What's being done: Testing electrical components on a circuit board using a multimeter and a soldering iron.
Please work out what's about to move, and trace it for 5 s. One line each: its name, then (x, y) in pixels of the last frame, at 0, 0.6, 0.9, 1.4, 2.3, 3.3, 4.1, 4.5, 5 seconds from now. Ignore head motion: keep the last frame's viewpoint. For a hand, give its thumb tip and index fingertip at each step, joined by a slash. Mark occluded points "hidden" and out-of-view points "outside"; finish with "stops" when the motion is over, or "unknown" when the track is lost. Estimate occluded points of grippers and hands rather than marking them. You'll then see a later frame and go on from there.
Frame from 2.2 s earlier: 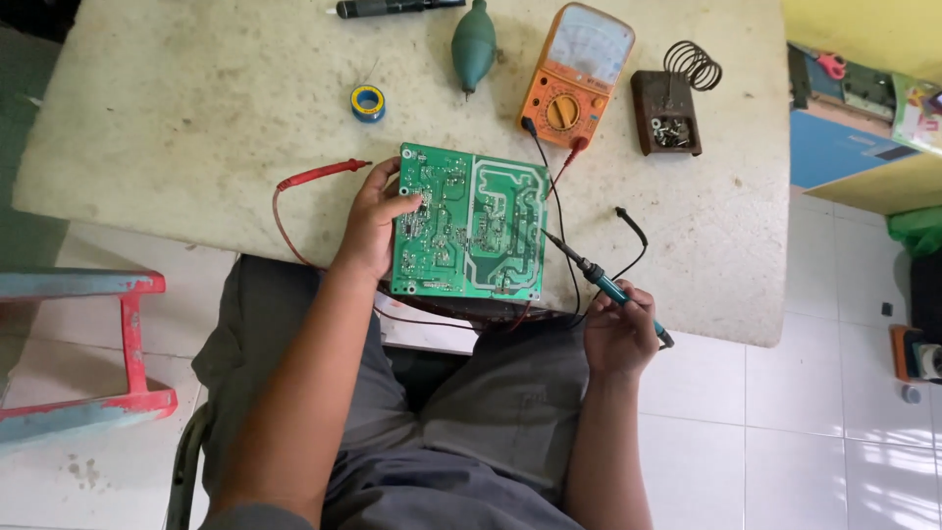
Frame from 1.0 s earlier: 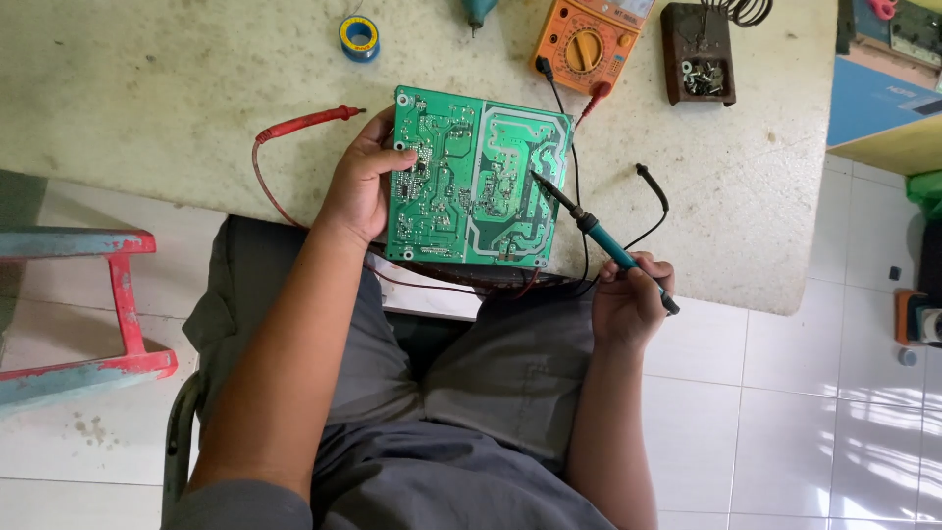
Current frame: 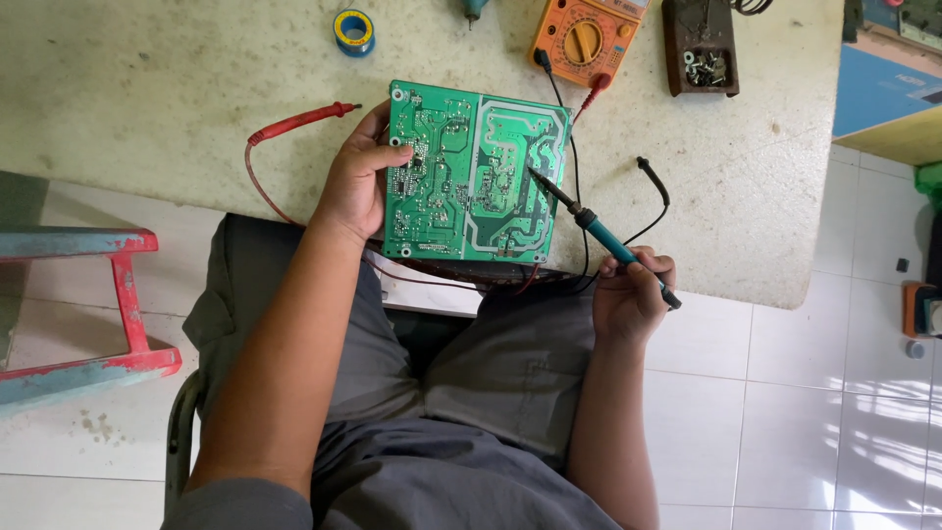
right hand: (634, 269)/(646, 266) (634, 271)/(646, 270) (636, 270)/(647, 268) (634, 270)/(645, 269) (633, 270)/(644, 272) (638, 281)/(650, 276) (634, 279)/(646, 274) (633, 278)/(646, 273) (644, 285)/(651, 281)

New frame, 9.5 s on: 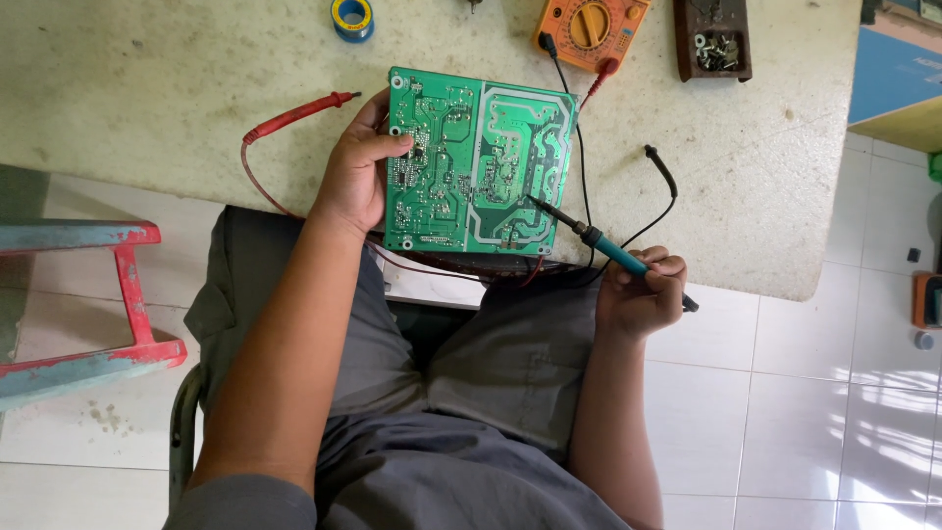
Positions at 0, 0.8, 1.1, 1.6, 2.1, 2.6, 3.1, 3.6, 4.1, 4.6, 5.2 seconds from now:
teal soldering iron: (611, 252) (614, 250) (615, 250) (614, 249) (614, 249) (604, 249) (595, 246) (596, 245) (588, 227) (581, 215) (582, 215)
right hand: (648, 279)/(656, 279) (653, 279)/(659, 284) (651, 279)/(658, 283) (649, 279)/(656, 281) (649, 279)/(656, 282) (643, 276)/(650, 273) (633, 268)/(639, 268) (632, 269)/(639, 266) (630, 257)/(637, 249) (623, 252)/(632, 240) (623, 251)/(633, 241)

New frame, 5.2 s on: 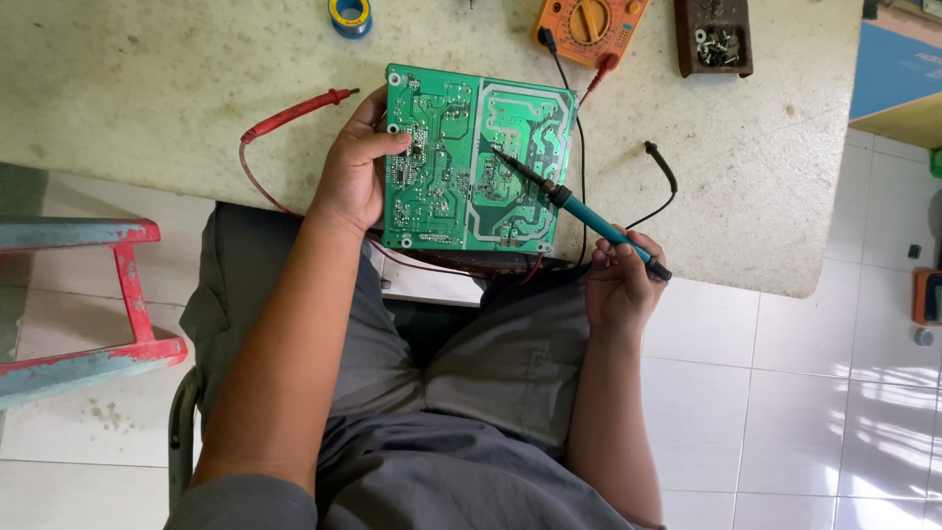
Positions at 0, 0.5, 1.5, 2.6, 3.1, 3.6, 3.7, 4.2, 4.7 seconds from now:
teal soldering iron: (581, 212) (581, 211) (585, 208) (581, 207) (582, 207) (592, 229) stops
right hand: (623, 248)/(633, 238) (622, 248)/(632, 237) (624, 246)/(634, 234) (620, 246)/(631, 234) (621, 245)/(633, 232) (637, 264)/(636, 248) (632, 264)/(631, 250) stops

